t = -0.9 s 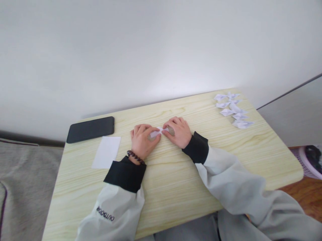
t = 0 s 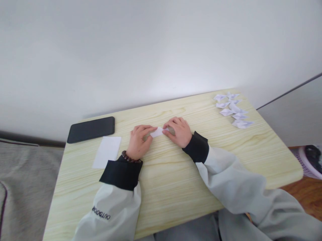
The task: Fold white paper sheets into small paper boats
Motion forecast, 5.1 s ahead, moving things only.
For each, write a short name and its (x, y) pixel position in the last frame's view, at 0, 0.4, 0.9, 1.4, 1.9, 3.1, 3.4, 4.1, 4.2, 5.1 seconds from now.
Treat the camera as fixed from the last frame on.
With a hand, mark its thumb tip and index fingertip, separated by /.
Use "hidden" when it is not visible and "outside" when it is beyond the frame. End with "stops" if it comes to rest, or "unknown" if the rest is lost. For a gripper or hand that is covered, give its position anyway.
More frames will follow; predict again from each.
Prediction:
small folded white paper: (159, 132) (160, 131) (160, 131) (159, 130) (159, 130) (159, 134) (159, 133) (160, 137) (160, 138) (162, 139)
left hand: (150, 135)/(157, 129) (158, 136)/(160, 132) (158, 135)/(160, 134) (158, 135)/(159, 134) (158, 135)/(161, 134) (158, 135)/(159, 135) (157, 134)/(158, 133) (155, 135)/(158, 134) (155, 137)/(160, 135) (158, 137)/(161, 137)
right hand: (163, 131)/(164, 129) (161, 134)/(163, 130) (161, 134)/(162, 132) (162, 135)/(159, 134) (161, 134)/(159, 133) (160, 133)/(160, 134) (162, 132)/(162, 133) (163, 134)/(161, 136) (163, 134)/(162, 137) (163, 136)/(164, 138)

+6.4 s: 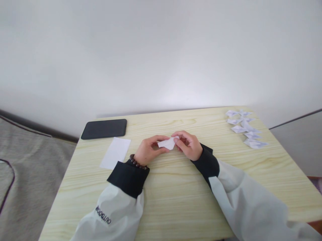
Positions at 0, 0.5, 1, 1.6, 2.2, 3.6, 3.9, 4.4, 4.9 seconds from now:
left hand: (170, 151)/(169, 140) (164, 140)/(165, 140) (166, 142)/(166, 141) (164, 140)/(165, 141) (167, 142)/(166, 140) (169, 143)/(168, 141) (169, 142)/(167, 140) (167, 143)/(168, 142) (165, 141)/(169, 139)

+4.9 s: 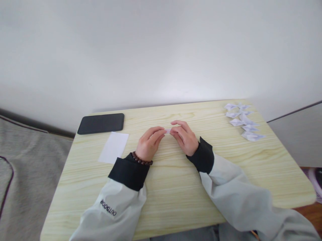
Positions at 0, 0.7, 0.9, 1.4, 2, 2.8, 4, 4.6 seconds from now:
small folded white paper: (168, 131) (167, 133) (167, 134) (164, 140) (167, 138) (162, 141) (167, 132) (167, 134)
left hand: (164, 135)/(167, 133) (166, 136)/(167, 133) (167, 137)/(168, 135) (166, 137)/(166, 139) (165, 136)/(165, 138) (166, 139)/(166, 141) (163, 136)/(160, 129) (163, 136)/(163, 134)
right hand: (173, 133)/(170, 134) (172, 135)/(169, 132) (171, 134)/(171, 131) (172, 141)/(167, 141) (172, 139)/(168, 135) (171, 140)/(170, 142) (175, 132)/(175, 134) (173, 136)/(172, 135)

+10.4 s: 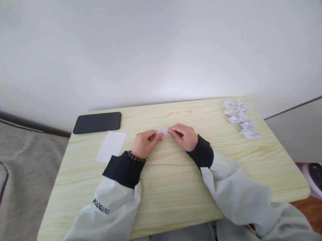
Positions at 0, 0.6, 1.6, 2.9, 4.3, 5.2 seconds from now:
small folded white paper: (163, 132) (160, 133) (165, 134) (168, 135) (166, 138) (165, 139)
left hand: (163, 135)/(162, 137) (164, 137)/(162, 129) (167, 139)/(168, 130) (164, 139)/(166, 134) (167, 137)/(167, 131) (166, 136)/(163, 133)
right hand: (169, 132)/(168, 134) (165, 140)/(163, 135) (167, 136)/(167, 134) (166, 137)/(172, 140) (169, 137)/(170, 140) (169, 137)/(168, 140)

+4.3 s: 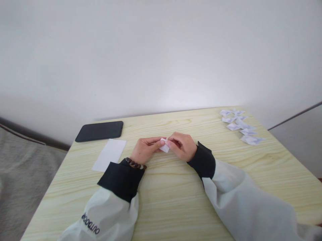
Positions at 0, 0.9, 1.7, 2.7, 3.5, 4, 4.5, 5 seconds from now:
left hand: (166, 142)/(166, 138) (165, 141)/(162, 140) (168, 144)/(165, 143) (168, 143)/(164, 142) (165, 147)/(166, 143) (163, 148)/(165, 142) (166, 150)/(164, 141) (164, 150)/(164, 147)
right hand: (167, 143)/(169, 147) (167, 143)/(168, 147) (168, 142)/(170, 148) (167, 140)/(171, 147) (167, 142)/(171, 143) (169, 145)/(166, 145) (168, 147)/(165, 145) (171, 149)/(169, 145)

